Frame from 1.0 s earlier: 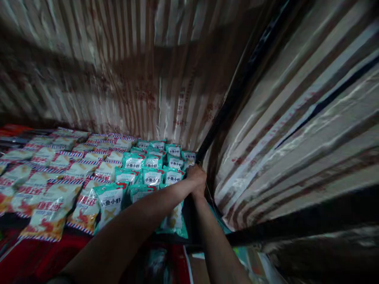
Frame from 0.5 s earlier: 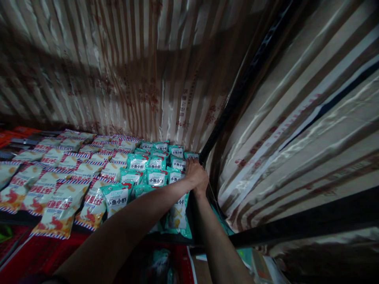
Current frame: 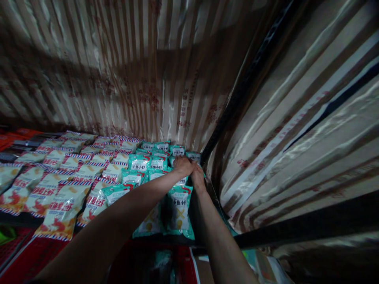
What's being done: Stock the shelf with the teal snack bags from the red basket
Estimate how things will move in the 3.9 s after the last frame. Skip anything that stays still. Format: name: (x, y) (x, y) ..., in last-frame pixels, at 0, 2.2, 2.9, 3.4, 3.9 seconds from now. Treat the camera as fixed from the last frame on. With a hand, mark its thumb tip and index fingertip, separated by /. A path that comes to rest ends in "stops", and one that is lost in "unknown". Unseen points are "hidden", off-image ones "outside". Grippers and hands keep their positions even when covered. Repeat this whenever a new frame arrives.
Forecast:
left hand: (191, 161)/(186, 158) (186, 168)/(189, 162) (191, 175)/(193, 166) (204, 169)/(204, 167) (197, 165)/(200, 162)

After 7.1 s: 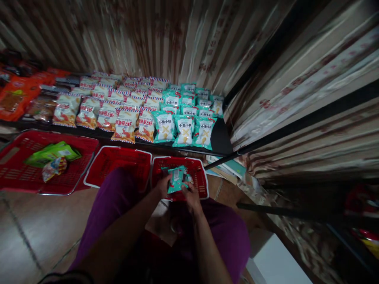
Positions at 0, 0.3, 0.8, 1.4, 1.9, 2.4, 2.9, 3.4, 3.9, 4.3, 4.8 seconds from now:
teal snack bag: (177, 179) (175, 181) (181, 191) (176, 199) (184, 185) (187, 183) (179, 182) (175, 194) (171, 213) (176, 205) (177, 204)
left hand: (174, 174)/(176, 178) (177, 179)/(174, 174) (182, 195)/(177, 173) (177, 177)/(177, 177) (168, 178)/(170, 180) (172, 183)/(168, 186) (162, 172)/(160, 174) (171, 168)/(172, 170) (179, 190)/(177, 190) (173, 183)/(176, 180) (177, 197)/(177, 184)

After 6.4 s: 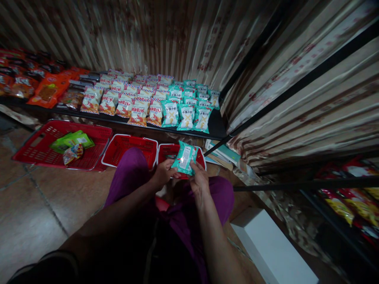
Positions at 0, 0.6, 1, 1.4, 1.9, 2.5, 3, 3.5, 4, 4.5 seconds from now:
left hand: (181, 168)/(179, 164) (176, 163)/(173, 159) (174, 155)/(170, 150) (180, 141)/(181, 141) (179, 141)/(178, 141) (185, 144)/(181, 147) (188, 142)/(184, 147) (187, 145)/(186, 146) (183, 145)/(182, 150) (190, 159)/(188, 156)
right hand: (190, 160)/(192, 161) (186, 165)/(190, 163) (189, 167)/(192, 164) (186, 170)/(189, 164) (192, 172)/(195, 168) (193, 171)/(199, 157) (176, 175)/(180, 158) (189, 169)/(197, 157) (201, 169)/(198, 158) (197, 165)/(195, 160)

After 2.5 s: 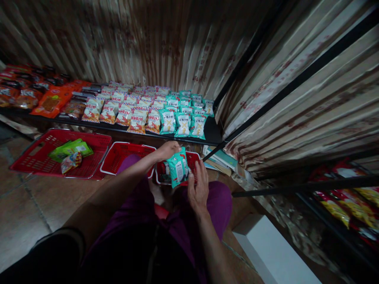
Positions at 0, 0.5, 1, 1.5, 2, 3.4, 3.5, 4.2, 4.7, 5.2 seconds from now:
teal snack bag: (177, 167) (178, 167) (184, 167) (189, 167) (186, 165) (185, 161) (187, 161) (190, 162) (189, 161) (194, 160)
left hand: (182, 149)/(178, 152) (185, 148)/(181, 152) (183, 151)/(183, 152) (180, 151)/(180, 155) (187, 164)/(185, 161) (184, 158)/(180, 157) (183, 158)/(180, 156) (182, 163)/(180, 162) (185, 160)/(180, 161) (188, 158)/(184, 158)
right hand: (190, 175)/(195, 162) (174, 180)/(177, 163) (186, 174)/(194, 162) (198, 173)/(195, 163) (194, 170)/(192, 165) (186, 174)/(187, 172) (187, 174)/(189, 172) (190, 174)/(191, 170) (191, 174)/(190, 170) (195, 172)/(193, 168)

